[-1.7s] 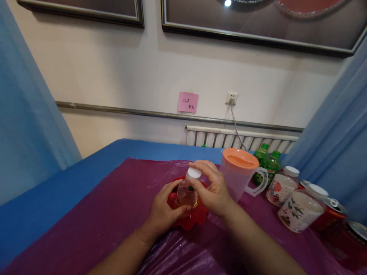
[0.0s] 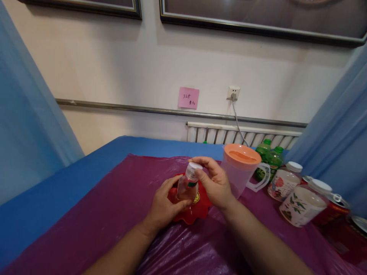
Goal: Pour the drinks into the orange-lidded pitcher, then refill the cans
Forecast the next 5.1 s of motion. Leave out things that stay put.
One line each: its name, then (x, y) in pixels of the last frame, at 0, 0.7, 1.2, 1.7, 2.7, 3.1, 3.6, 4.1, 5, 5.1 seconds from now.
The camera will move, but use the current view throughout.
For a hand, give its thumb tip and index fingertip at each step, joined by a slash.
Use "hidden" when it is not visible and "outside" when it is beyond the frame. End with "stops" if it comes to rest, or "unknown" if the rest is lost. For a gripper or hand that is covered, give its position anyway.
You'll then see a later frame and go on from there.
tea bottle with white cap: (188, 186) (189, 185) (190, 185) (189, 185) (189, 186) (188, 185) (188, 185) (181, 176) (340, 227) (347, 229)
right hand: (195, 169)/(194, 162) (194, 173)/(193, 162) (186, 178)/(195, 164) (195, 173)/(196, 161) (191, 173)/(195, 161) (191, 172)/(198, 155) (191, 172)/(196, 160) (174, 188)/(180, 170) (334, 220)/(349, 211) (338, 220)/(357, 219)

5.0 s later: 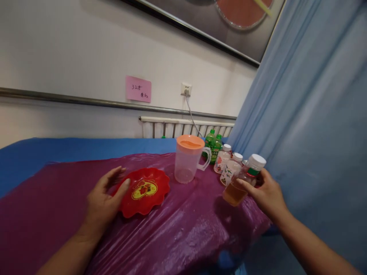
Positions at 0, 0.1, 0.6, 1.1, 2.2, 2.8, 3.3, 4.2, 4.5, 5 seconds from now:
left hand: (129, 179)/(122, 167) (131, 179)/(125, 170) (130, 182)/(126, 173) (109, 180)/(104, 170) unknown
right hand: (239, 178)/(246, 172) (242, 179)/(251, 175) (239, 179)/(250, 175) outside outside (204, 166)/(211, 159) (199, 153)/(200, 163) outside/(172, 273) outside (196, 186)/(198, 176)

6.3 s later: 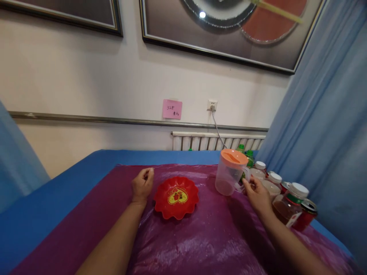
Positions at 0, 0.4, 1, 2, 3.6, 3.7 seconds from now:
left hand: (152, 170)/(153, 171) (152, 170)/(153, 172) (148, 170)/(151, 173) (163, 161)/(129, 140) (168, 161)/(143, 138) (168, 161)/(151, 140)
right hand: (243, 179)/(244, 180) (229, 202)/(231, 188) (195, 166)/(197, 158) (217, 166)/(241, 143) (213, 166)/(221, 141) (212, 166)/(216, 143)

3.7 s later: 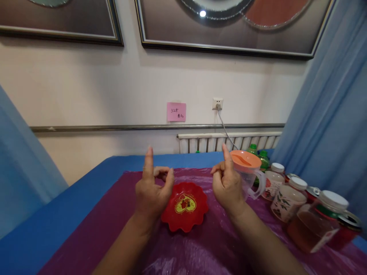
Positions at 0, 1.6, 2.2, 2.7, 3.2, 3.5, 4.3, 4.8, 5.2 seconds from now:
clear plastic pitcher: (243, 176) (243, 176) (245, 178) (233, 196) (232, 197) (232, 195) stops
orange pitcher lid: (245, 159) (245, 159) (247, 157) (235, 175) stops
left hand: (170, 171)/(150, 149) (159, 267)/(157, 250) unknown
right hand: (219, 174)/(223, 147) (264, 183)/(271, 178) (270, 174)/(268, 186) (262, 191)/(260, 199) (261, 190)/(258, 196) (261, 190)/(259, 197) stops

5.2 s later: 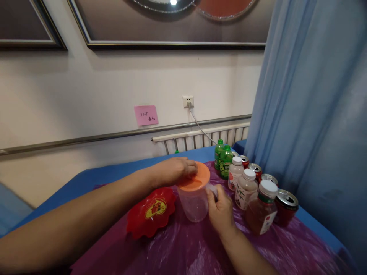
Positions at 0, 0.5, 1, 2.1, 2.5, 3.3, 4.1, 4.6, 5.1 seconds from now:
left hand: (194, 177)/(196, 180) (196, 178)/(195, 180) (195, 174)/(195, 177) (198, 193)/(175, 166) (198, 195)/(179, 168) (199, 194)/(180, 167) (199, 194)/(181, 166) (199, 194)/(185, 169) (198, 191)/(185, 167)
right hand: (208, 189)/(210, 197) (207, 188)/(210, 197) (207, 188)/(210, 197) (198, 174)/(199, 173) (194, 177)/(200, 177) (191, 176)/(203, 178) (191, 176)/(203, 178) (195, 176)/(204, 180) (196, 155)/(202, 161)

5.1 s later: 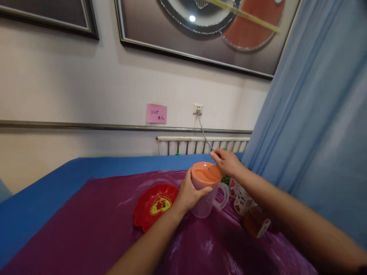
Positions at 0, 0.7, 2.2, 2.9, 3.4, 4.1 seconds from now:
orange pitcher lid: (206, 173) (214, 169) (91, 248) (94, 243) stops
red scalloped plate: (157, 206) (157, 206) (157, 206) (164, 205) (159, 165) (192, 150)
left hand: (211, 189)/(198, 167) (212, 168)/(211, 169) (67, 245)/(66, 239) (146, 211)/(148, 210) (141, 170)/(140, 169) (177, 147)/(180, 143)
right hand: (212, 157)/(214, 163) (223, 181)/(221, 195) (236, 193)/(229, 195) outside outside outside

